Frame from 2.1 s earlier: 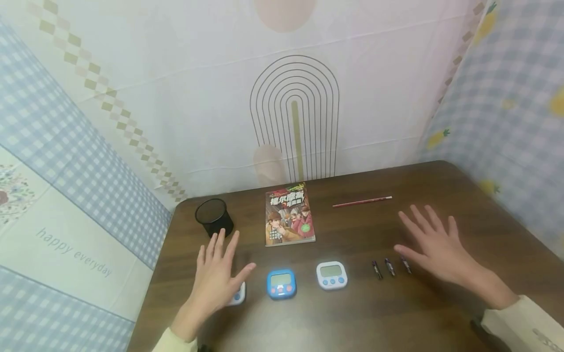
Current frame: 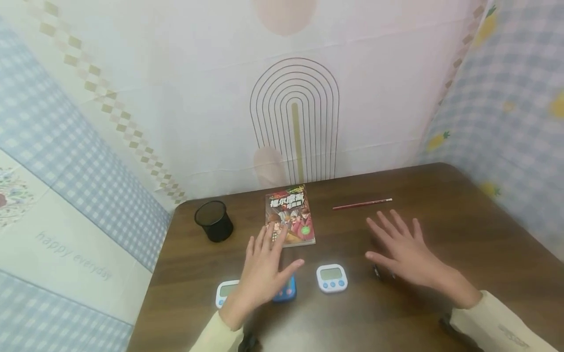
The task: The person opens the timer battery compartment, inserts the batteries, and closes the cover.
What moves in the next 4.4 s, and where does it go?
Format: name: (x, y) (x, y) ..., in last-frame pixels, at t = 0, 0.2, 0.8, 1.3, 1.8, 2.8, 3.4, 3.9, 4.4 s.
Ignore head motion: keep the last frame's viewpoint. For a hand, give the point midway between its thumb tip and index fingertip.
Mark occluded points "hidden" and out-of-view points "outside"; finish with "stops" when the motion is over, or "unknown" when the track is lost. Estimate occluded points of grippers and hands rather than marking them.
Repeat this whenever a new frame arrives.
left hand: (299, 240) (307, 238) (319, 242) (327, 249) (334, 259) (341, 281) (345, 281) (344, 280) (343, 272)
right hand: (370, 235) (362, 233) (352, 232) (348, 235) (346, 248) (347, 251) (347, 255) (345, 261) (342, 257)

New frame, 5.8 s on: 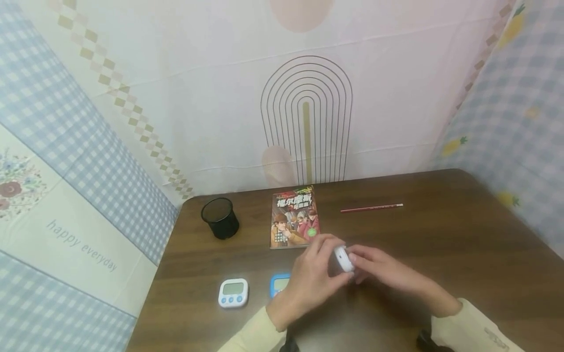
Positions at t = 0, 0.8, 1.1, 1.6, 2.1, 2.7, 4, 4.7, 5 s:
left hand: (350, 259) (348, 253) (343, 250) stops

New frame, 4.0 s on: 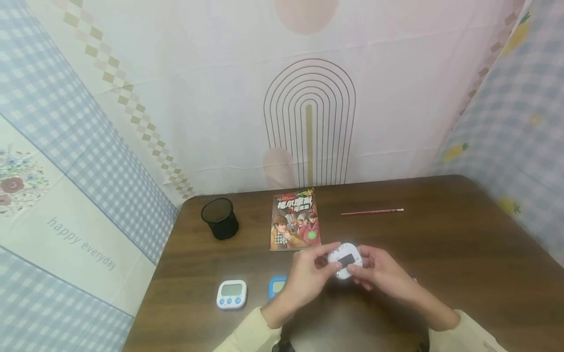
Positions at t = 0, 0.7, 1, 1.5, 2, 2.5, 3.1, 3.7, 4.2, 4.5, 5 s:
white digital timer: (345, 260) (345, 260) (344, 259) (341, 255) (336, 251) (334, 248) (335, 251) stops
white battery cover: (348, 271) (348, 271) (348, 273) (346, 269) (349, 264) (350, 266) (350, 287) (350, 295) stops
left hand: (343, 254) (343, 254) (341, 252) (339, 249) (334, 244) (331, 242) (333, 245) stops
right hand: (349, 266) (349, 267) (348, 266) (347, 260) (350, 254) (351, 266) (349, 284) (351, 295) (353, 296) (352, 295) (360, 281)

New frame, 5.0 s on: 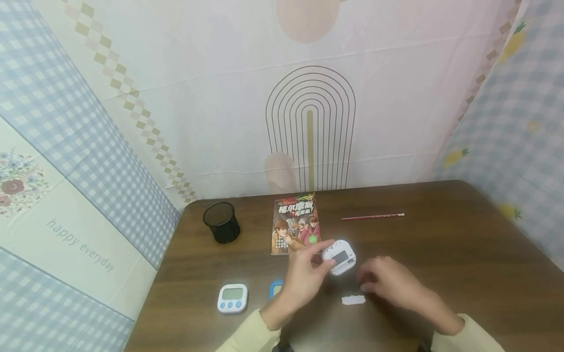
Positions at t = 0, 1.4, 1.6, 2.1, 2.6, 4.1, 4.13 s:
black AAA battery: hidden (382, 280) (382, 279) (380, 277) (371, 268) (358, 261) (358, 261)
right hand: (361, 285) (381, 286) (380, 286) (381, 283) (371, 271) (361, 263) (361, 263)

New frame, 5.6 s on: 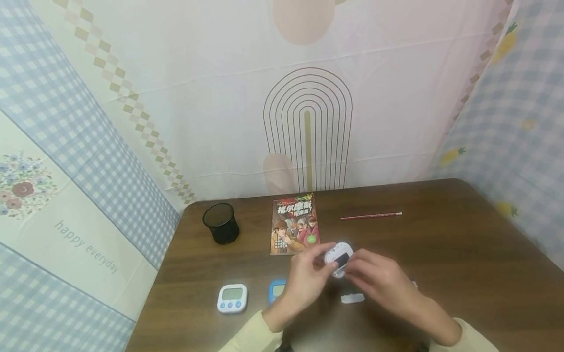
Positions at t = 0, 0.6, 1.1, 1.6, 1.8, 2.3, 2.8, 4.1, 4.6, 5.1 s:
right hand: (346, 275) (343, 278) (341, 274) (345, 260) (343, 260) (344, 260) (346, 260) (356, 298) stops

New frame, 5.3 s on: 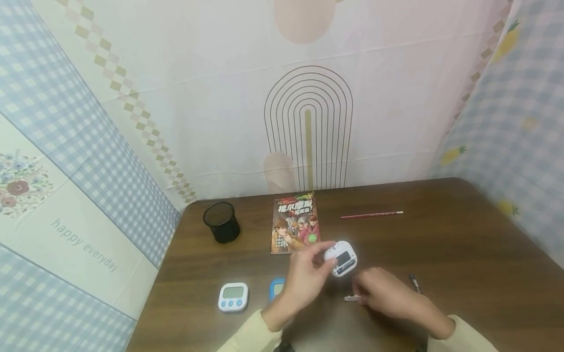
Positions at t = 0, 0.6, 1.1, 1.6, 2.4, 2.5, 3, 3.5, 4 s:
white battery cover: (352, 298) (347, 291) (346, 283) (344, 273) stops
right hand: (359, 300) (349, 291) (348, 284) (352, 273) (351, 265) (352, 263) (349, 257) stops

